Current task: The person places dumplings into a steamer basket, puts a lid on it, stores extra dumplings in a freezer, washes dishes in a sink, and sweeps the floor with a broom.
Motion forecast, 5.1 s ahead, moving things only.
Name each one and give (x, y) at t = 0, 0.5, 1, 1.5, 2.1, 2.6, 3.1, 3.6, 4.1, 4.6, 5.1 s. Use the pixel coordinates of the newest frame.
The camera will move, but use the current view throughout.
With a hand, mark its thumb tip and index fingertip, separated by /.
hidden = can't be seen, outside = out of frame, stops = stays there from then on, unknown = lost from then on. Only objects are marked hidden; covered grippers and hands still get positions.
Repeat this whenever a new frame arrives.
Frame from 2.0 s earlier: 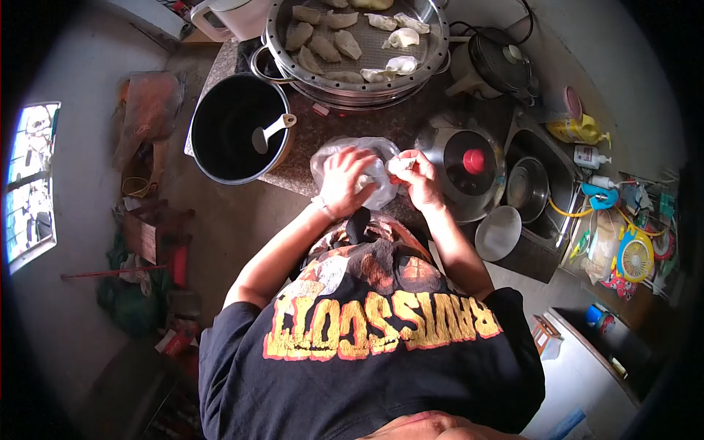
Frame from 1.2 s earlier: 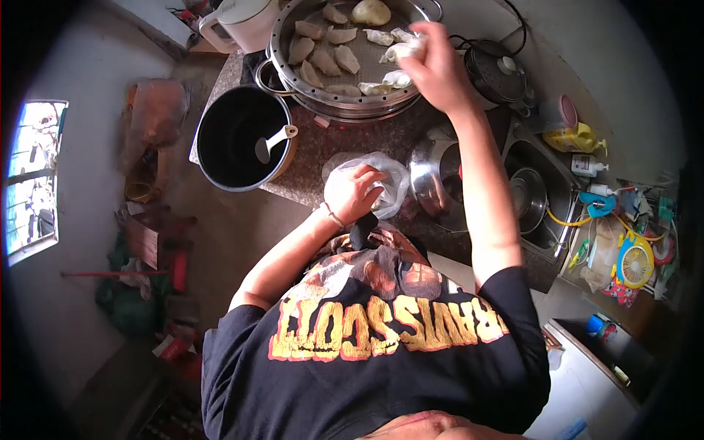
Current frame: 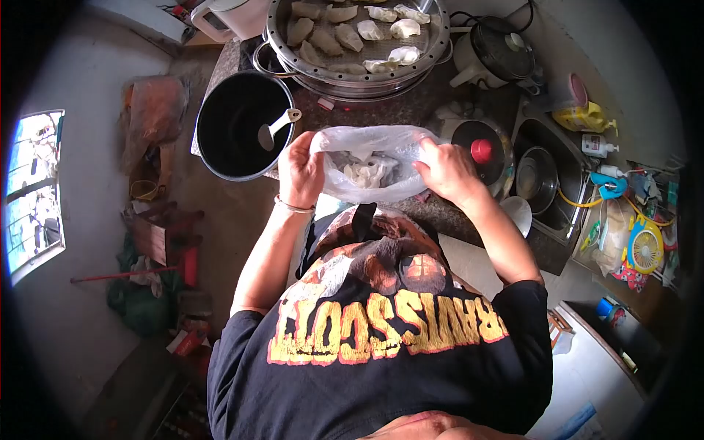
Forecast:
clear plastic bag of dumplings: (371, 163) (357, 170) (370, 170) (369, 169) (370, 161) (344, 138) (322, 151) (340, 134) (438, 202) (486, 222) (434, 190)
left hand: (324, 138)/(329, 137) (324, 144)/(336, 140) (335, 168)/(344, 158) (328, 150)/(342, 141) (358, 186)/(334, 128) (367, 165)/(370, 150) (388, 197)/(388, 179) (399, 177)/(408, 165) (411, 206)/(416, 190) (513, 222)/(505, 223) (438, 179)/(449, 159)
right hand: (417, 163)/(423, 147) (383, 177)/(377, 163) (341, 164)/(345, 159) (341, 161)/(331, 146) (382, 182)/(382, 172) (391, 180)/(415, 98) (368, 166)/(368, 168) (394, 213)/(377, 196) (466, 213)/(463, 207) (438, 223)/(437, 210) (454, 190)/(461, 167)

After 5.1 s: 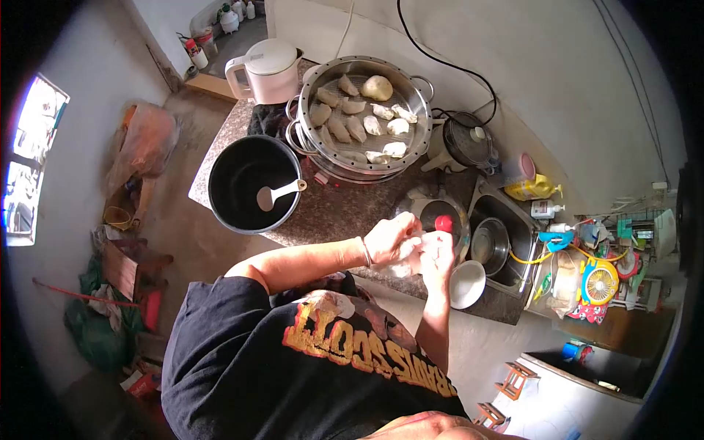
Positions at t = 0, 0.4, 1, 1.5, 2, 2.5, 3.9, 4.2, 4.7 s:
clear plastic bag of dumplings: (411, 253) (391, 230) (359, 254) (344, 253) (351, 242) (340, 230) stops
steel steamer lid with red knob: (433, 223) (433, 223) (433, 223) (433, 223) (433, 223) (433, 230) (364, 107) stops
left hand: (416, 244)/(424, 230) (381, 227)/(381, 220) (362, 243)/(365, 239) (347, 246)/(353, 244) (357, 240)/(367, 232) (345, 239)/(349, 225) (303, 130)/(283, 121) (309, 119)/(295, 113) (317, 119)/(299, 111)
right hand: (425, 253)/(431, 236) (381, 250)/(386, 239) (367, 239)/(366, 232) (359, 243)/(360, 241) (357, 246)/(358, 237) (442, 222)/(451, 214) (375, 77)/(380, 66) (373, 73)/(380, 63) (370, 70)/(382, 66)

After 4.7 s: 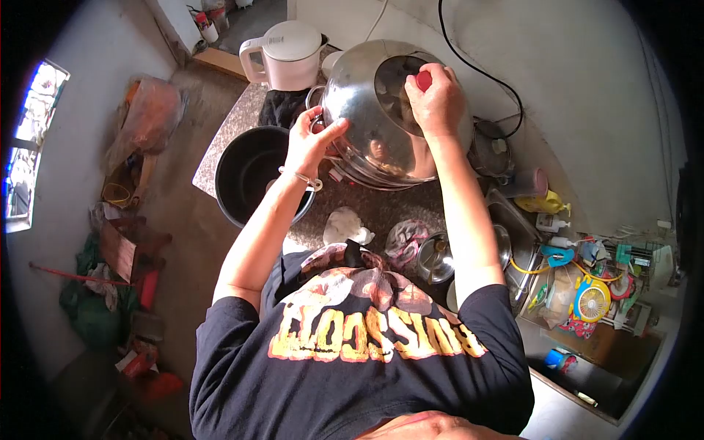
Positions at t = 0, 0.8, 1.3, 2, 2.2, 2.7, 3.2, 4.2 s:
clear plastic bag of dumplings: (347, 228) (347, 228) (355, 229) (353, 231) (352, 227) (323, 245) (291, 261) (142, 242)
steel steamer lid with red knob: (394, 110) (406, 117) stops
white bowl: (453, 296) (453, 296) (453, 296) (466, 289) (466, 290) (470, 288) (381, 240) (356, 226)
left hand: (345, 123)/(323, 108) (349, 213)/(333, 178) (349, 247)/(363, 221) (350, 247)/(359, 213) (348, 243)/(355, 209) (330, 258)/(331, 224) (303, 275)/(284, 242) (139, 245)/(145, 230)
right hand: (410, 76)/(423, 72) (470, 155)/(487, 144) (435, 277)/(433, 280) (449, 296)/(441, 292) (447, 297)/(446, 293) (448, 300)/(447, 295) (397, 261)/(391, 264) (361, 266)/(365, 275)

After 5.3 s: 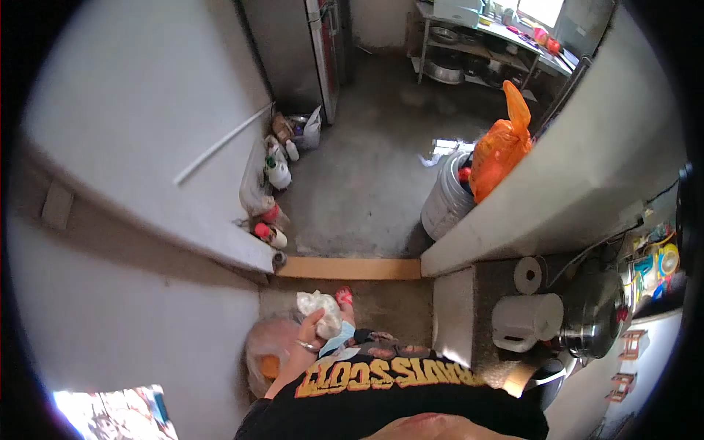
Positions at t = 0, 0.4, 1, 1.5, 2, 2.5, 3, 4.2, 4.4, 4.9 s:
clear plastic bag of dumplings: (320, 312) (330, 183) (361, 56) (355, 32) (348, 28) (368, 21) (361, 29) (362, 31) (367, 26) (361, 19)
grey freezer door: hidden hidden hidden hidden (349, 19) (358, 20) (371, 30) (381, 37) stops
left hand: (322, 310)/(329, 304) (332, 179)/(341, 180) (360, 52)/(366, 57) (357, 29)/(359, 33) (350, 26)/(349, 29) (368, 19)/(368, 23) (364, 27)/(362, 31) (364, 29)/(360, 33) (370, 25)/(364, 27) (359, 17)/(359, 20)
right hand: (428, 324)/(429, 325) (418, 258)/(417, 261) (417, 102)/(418, 105) (375, 33)/(377, 34) (357, 27)/(354, 28) (354, 31)/(350, 31) (397, 35)/(395, 33) (351, 32)/(350, 35) (359, 32)/(358, 34) (367, 32)/(365, 34)

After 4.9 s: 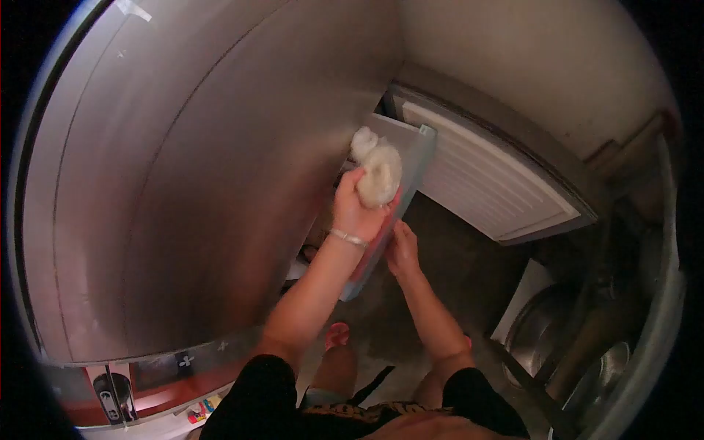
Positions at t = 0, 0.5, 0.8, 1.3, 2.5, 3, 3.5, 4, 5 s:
translucent freezer drawer: (383, 207) (353, 192) (351, 190) (347, 189) hidden hidden hidden hidden hidden
left hand: (359, 167)/(375, 160) (401, 253)/(389, 214) (349, 221)/(335, 212) (337, 261)/(318, 240) (266, 297)/(261, 258) outside outside outside outside
right hand: (397, 218)/(388, 220) (361, 205)/(356, 208) (472, 160)/(481, 149) (556, 154)/(573, 143) outside outside outside/(187, 438) outside outside

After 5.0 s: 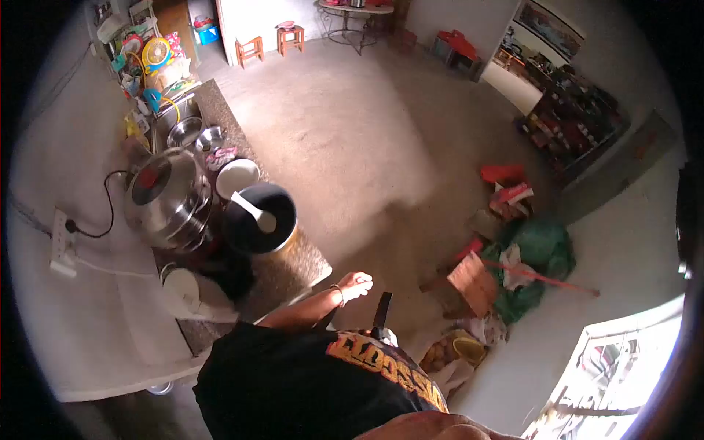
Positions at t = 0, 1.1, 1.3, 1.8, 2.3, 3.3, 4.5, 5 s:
left hand: (372, 283)/(369, 286) (291, 126)/(292, 129) (279, 102)/(281, 104) (227, 83)/(223, 85) (186, 111)/(190, 119) (156, 122)/(159, 115) (165, 117)/(165, 124) (191, 140)/(193, 148)
right hand: (422, 359)/(423, 360) (382, 147)/(383, 146) (372, 133)/(373, 134) (271, 81)/(273, 82) (189, 104)/(182, 103) (160, 110)/(160, 110) (166, 123)/(166, 129) (183, 126)/(184, 128)

